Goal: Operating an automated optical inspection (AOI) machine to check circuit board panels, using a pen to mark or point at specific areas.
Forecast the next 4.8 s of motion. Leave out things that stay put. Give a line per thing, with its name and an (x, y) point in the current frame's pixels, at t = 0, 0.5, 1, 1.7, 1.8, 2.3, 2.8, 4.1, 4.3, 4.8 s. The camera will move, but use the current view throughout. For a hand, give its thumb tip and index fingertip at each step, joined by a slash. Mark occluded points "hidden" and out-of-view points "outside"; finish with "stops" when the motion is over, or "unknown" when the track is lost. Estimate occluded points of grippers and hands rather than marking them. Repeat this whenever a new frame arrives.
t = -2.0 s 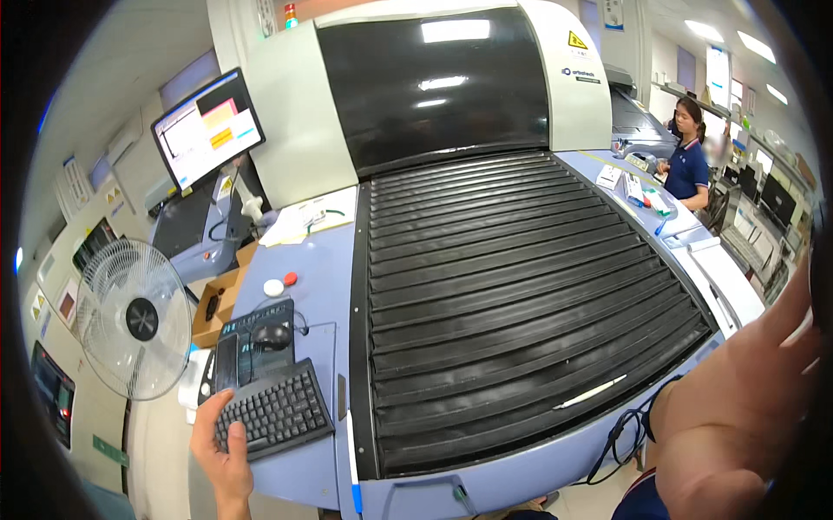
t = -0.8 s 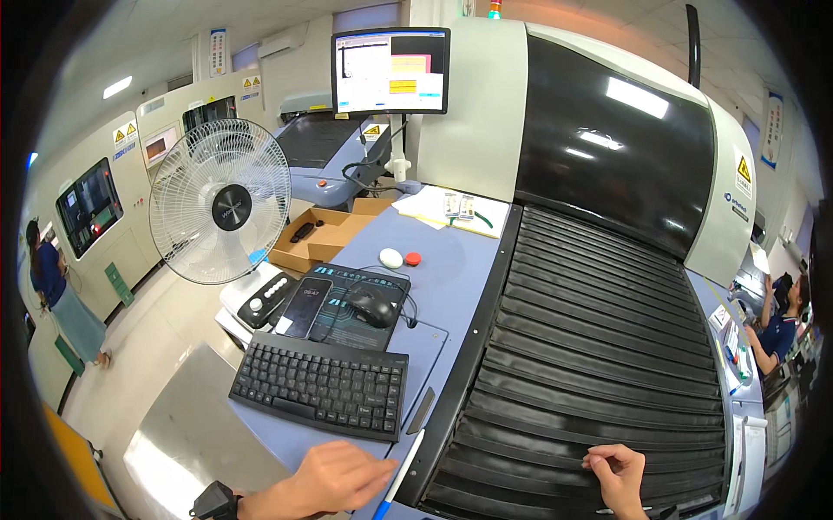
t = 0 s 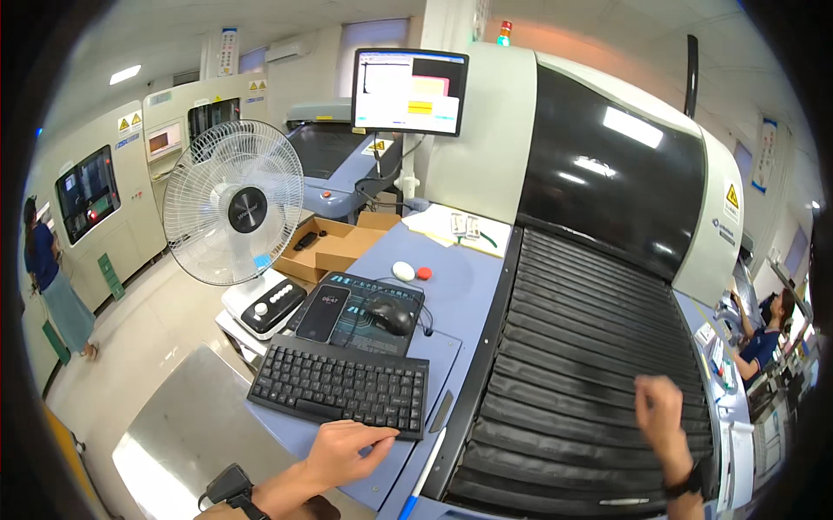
copper circuit board panel: hidden hidden hidden hidden hidden hidden hidden (567, 386) (570, 385) (627, 352)
left hand: (388, 441)/(393, 433) (392, 439)/(395, 433) (398, 460)/(397, 457) (403, 466)/(401, 462) (403, 466)/(401, 463) (403, 466)/(401, 463) (403, 465)/(401, 462) (514, 426)/(505, 387) (513, 411)/(505, 379) (534, 418)/(539, 383)
right hand: (642, 388)/(640, 385) (415, 329)/(424, 298) (372, 323)/(385, 295) (376, 323)/(376, 305) (376, 322)/(375, 305) unknown

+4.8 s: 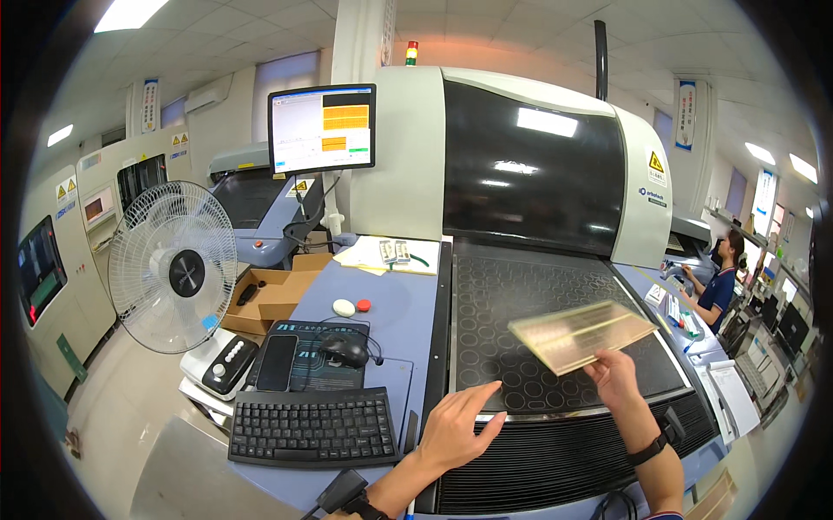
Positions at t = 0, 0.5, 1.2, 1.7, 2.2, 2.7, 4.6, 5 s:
copper circuit board panel: (582, 334) (527, 365) (523, 381) (530, 376) stops
left hand: (502, 416)/(497, 383) (496, 431)/(484, 396) (497, 441)/(476, 409) (507, 461)/(491, 415) (510, 467)/(504, 438) stops
right hand: (598, 349)/(592, 344) (530, 404)/(533, 377) (521, 379)/(531, 363) (337, 348)/(347, 321) (340, 361)/(336, 334) (337, 361)/(332, 341) (332, 363)/(328, 346) unknown

